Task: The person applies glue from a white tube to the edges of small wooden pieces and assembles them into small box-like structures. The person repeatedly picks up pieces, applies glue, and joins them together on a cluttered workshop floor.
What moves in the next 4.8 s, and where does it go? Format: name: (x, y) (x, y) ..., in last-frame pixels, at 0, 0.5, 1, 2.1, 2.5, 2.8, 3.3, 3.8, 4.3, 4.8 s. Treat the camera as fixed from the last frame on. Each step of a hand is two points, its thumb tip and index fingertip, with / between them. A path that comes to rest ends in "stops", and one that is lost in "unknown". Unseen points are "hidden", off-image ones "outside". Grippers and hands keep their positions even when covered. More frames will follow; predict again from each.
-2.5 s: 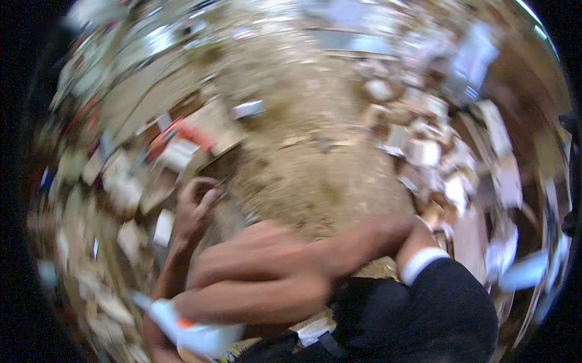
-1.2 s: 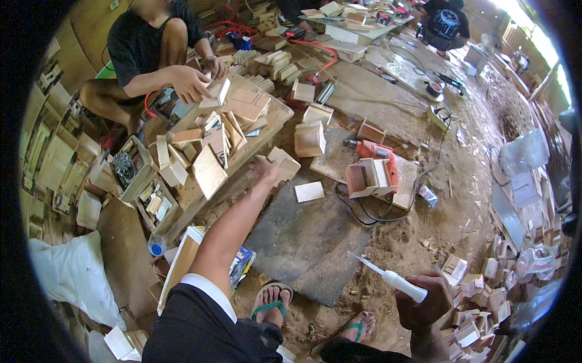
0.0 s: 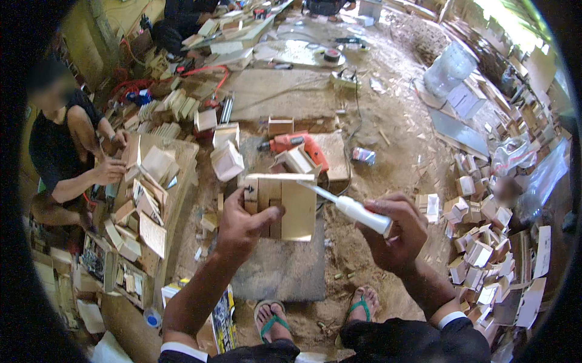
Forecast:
white glue bottle: (364, 215) (348, 220) (351, 228) (340, 242) (343, 230) (336, 229) (332, 232) (352, 243) (391, 301) (374, 297)
small wooden box with arrow mark: (280, 207) (284, 206) (278, 203) (270, 193) (270, 188) (273, 189) (276, 188) (365, 208) (514, 216) hidden
left hand: (280, 208)/(273, 190) (287, 209)/(277, 188) (282, 204)/(272, 184) (273, 196)/(264, 173) (267, 188)/(258, 170) (265, 186)/(258, 173) (267, 191)/(253, 176) (281, 202)/(276, 186) (319, 186)/(318, 172) (253, 198)/(246, 191)
right hand: (356, 221)/(369, 204) (353, 227)/(351, 205) (354, 230)/(353, 214) (347, 240)/(338, 229) (335, 239)/(344, 219) (333, 239)/(338, 218) (327, 241)/(336, 224) (354, 253)/(365, 230) (390, 313)/(402, 294) (380, 300)/(372, 281)

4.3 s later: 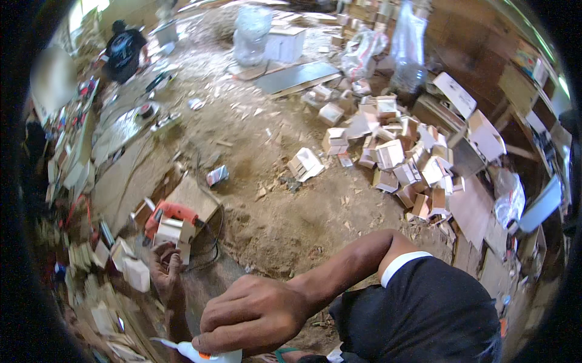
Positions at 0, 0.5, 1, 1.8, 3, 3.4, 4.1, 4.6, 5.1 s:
white glue bottle: (209, 354) (238, 335) (227, 310) (191, 283) (198, 290) (199, 297) (200, 298) (182, 288) (183, 292)
small wooden box with dark arch: (170, 240) (170, 240) (173, 237) (165, 291) (157, 297) (149, 294) (151, 294) (147, 291) (147, 289)
left hand: (177, 253)/(169, 242) (170, 288)/(162, 286) (181, 235)/(172, 233) (157, 304)/(147, 288) (154, 300)/(138, 291) (149, 300)/(131, 290) (151, 301)/(135, 290) (143, 299)/(132, 293) (143, 299)/(129, 294)
right hand: (231, 357)/(211, 345) (254, 330)/(217, 329) (240, 319)/(213, 304) (198, 283)/(179, 277) (204, 288)/(182, 285) (206, 292)/(186, 294) (203, 294)/(188, 292) (186, 294)/(174, 281) (188, 296)/(174, 286)

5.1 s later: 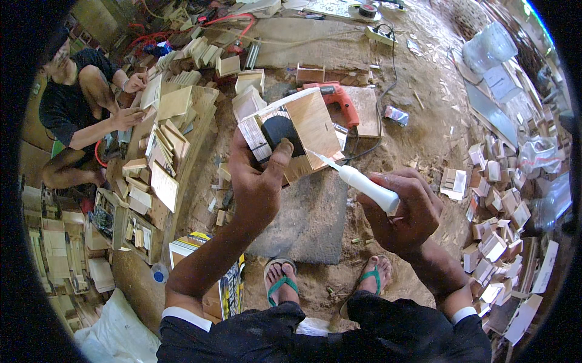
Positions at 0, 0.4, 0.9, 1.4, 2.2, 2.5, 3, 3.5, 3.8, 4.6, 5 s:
white glue bottle: (368, 189) (366, 189) (363, 272) (392, 196) (278, 162) (253, 151) (266, 156) (281, 163) (357, 163) (399, 177) (353, 191)
small wooden box with dark arch: (291, 136) (291, 134) (330, 120) hidden hidden hidden hidden hidden hidden hidden hidden
small wooden box with patterned strip: (340, 137) (340, 137) (340, 137) (340, 137) (340, 137) (340, 137) (340, 137) (340, 137) (340, 137) (328, 146) (315, 168)
small pale wooden box: (453, 182) (453, 182) (453, 182) (453, 182) (450, 182) (504, 202) hidden hidden hidden hidden hidden
left hand: (283, 143)/(267, 122) (284, 146)/(265, 124) (343, 122)/(334, 101) (329, 156)/(330, 144) (285, 154)/(286, 162) (261, 147)/(262, 152) (297, 165)/(299, 171) (296, 165)/(294, 171) (365, 168)/(362, 162) (340, 138)/(335, 129) (317, 160)/(313, 151)
right hand: (360, 195)/(373, 177) (362, 195)/(369, 177) (371, 277)/(381, 254) (392, 205)/(405, 187) (452, 178)/(466, 184) (509, 198)/(517, 210) (476, 163)/(480, 160) (499, 193)/(501, 190) (446, 190)/(446, 175) (392, 180)/(398, 177) (348, 200)/(353, 189)

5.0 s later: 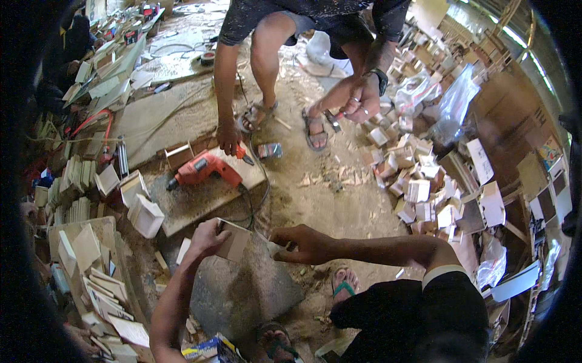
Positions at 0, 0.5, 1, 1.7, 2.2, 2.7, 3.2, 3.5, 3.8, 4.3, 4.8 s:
white glue bottle: (276, 247) (297, 270) (366, 206) (394, 160) (396, 150) stops
small wooden box with patterned strip: (231, 240) (222, 260) (224, 260) (231, 259) (230, 260) stops
left hand: (228, 233)/(220, 227) (224, 261)/(217, 254) (226, 261)/(217, 251) (242, 265)/(229, 258) (243, 268)/(230, 263) (240, 267)/(229, 261) stops
right hand: (277, 257)/(274, 245) (297, 280)/(292, 269) (357, 216)/(359, 200) (387, 166)/(390, 158) (392, 155)/(392, 148) (390, 152)/(393, 144) (389, 154)/(392, 146) stops

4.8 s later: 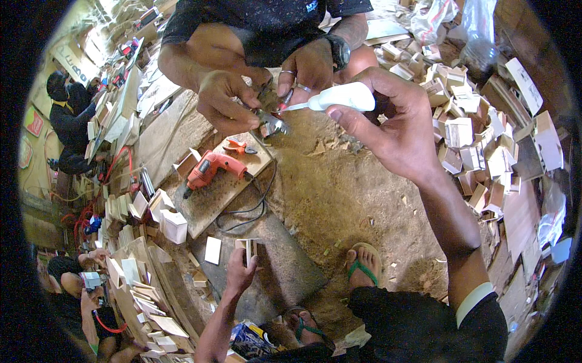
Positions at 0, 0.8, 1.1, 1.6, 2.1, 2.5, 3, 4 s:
white glue bottle: (344, 98) (353, 105) (352, 121) (340, 146) (334, 155) (339, 157) (335, 159) (353, 157)
right hand: (338, 114)/(343, 100) (348, 114)/(354, 104) (348, 130)/(356, 117) (339, 153)/(344, 138) (338, 173)/(340, 149) (340, 174)/(344, 151) (340, 175)/(337, 152) (349, 163)/(354, 148)

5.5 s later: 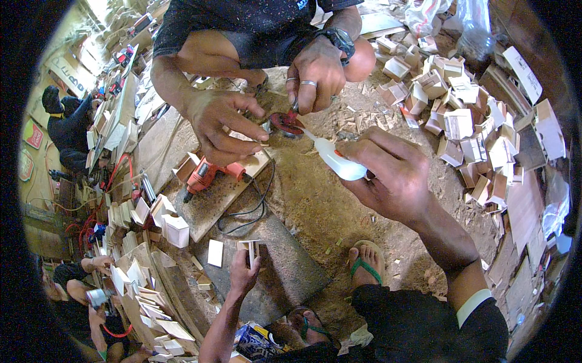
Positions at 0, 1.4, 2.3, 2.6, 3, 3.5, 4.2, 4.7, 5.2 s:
white glue bottle: (340, 161) (343, 166) (341, 161) (339, 161) (340, 159) (339, 160) (345, 165) (369, 159) (393, 161)
right hand: (347, 173)/(342, 154) (351, 181)/(344, 158) (345, 167)/(347, 154) (344, 176)/(344, 154) (341, 174)/(343, 154) (339, 172)/(344, 156) (343, 177)/(349, 159) (362, 162)/(373, 151) (385, 165)/(400, 160)

